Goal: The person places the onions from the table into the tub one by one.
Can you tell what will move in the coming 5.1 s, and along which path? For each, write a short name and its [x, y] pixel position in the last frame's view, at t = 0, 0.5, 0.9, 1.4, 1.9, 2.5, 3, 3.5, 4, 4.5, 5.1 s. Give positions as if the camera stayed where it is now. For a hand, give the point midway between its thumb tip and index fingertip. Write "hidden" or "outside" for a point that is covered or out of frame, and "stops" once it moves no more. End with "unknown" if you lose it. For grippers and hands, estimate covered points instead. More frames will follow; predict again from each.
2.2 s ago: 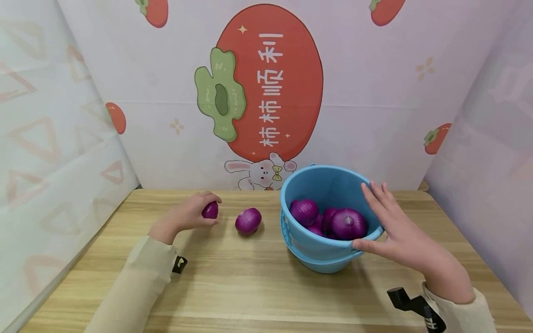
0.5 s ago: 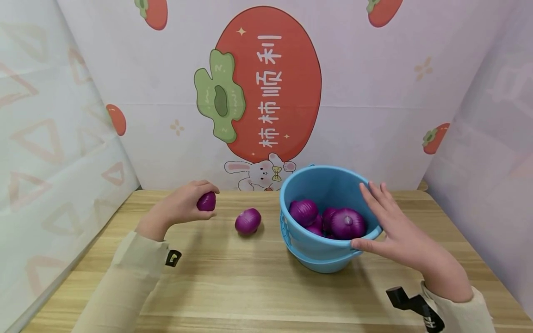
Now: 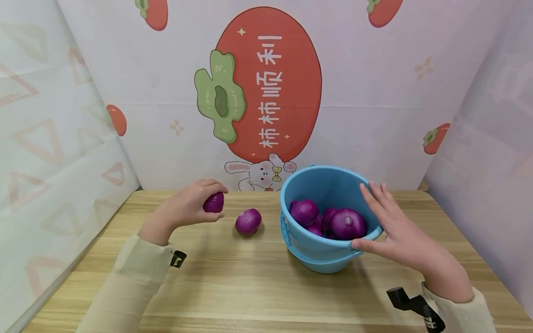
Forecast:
purple onion: [213, 202] [218, 201] [223, 199] [232, 194] [241, 192] [253, 191] [264, 191] [276, 195] [287, 196] [302, 203] [314, 211]
left hand: [224, 206] [230, 205] [235, 202] [246, 199] [255, 195] [270, 195] [282, 196] [293, 198] [304, 200] [320, 208] [331, 216]

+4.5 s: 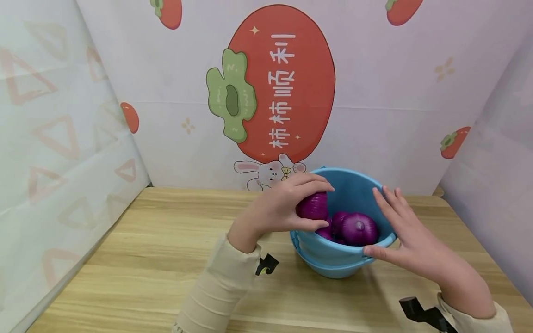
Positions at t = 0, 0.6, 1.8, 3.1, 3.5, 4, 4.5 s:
purple onion: [312, 205] [325, 214] [343, 239] stops
left hand: [332, 212] [343, 221] [331, 222] [292, 212] [281, 210] [275, 210] [272, 213]

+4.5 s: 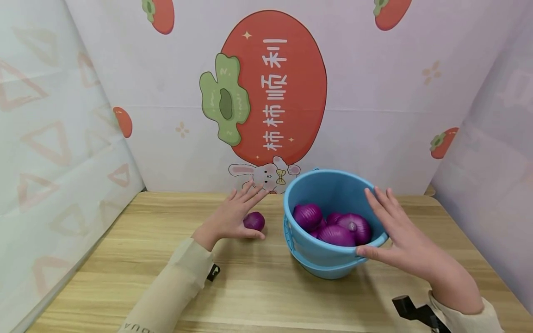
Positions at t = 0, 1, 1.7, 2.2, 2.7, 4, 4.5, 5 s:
purple onion: [253, 222] [254, 223] [254, 225] [253, 225] [249, 225] [238, 221] stops
left hand: [266, 215] [264, 224] [264, 228] [262, 228] [259, 229] [246, 223] stops

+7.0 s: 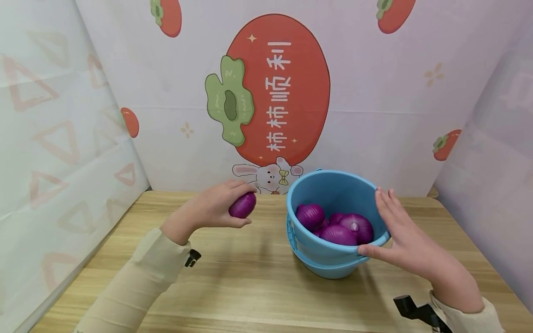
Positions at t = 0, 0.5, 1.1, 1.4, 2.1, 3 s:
purple onion: [242, 204] [247, 199] [258, 191] [267, 189] [293, 191] [325, 194]
left hand: [253, 210] [260, 203] [272, 193] [281, 192] [308, 195] [339, 198]

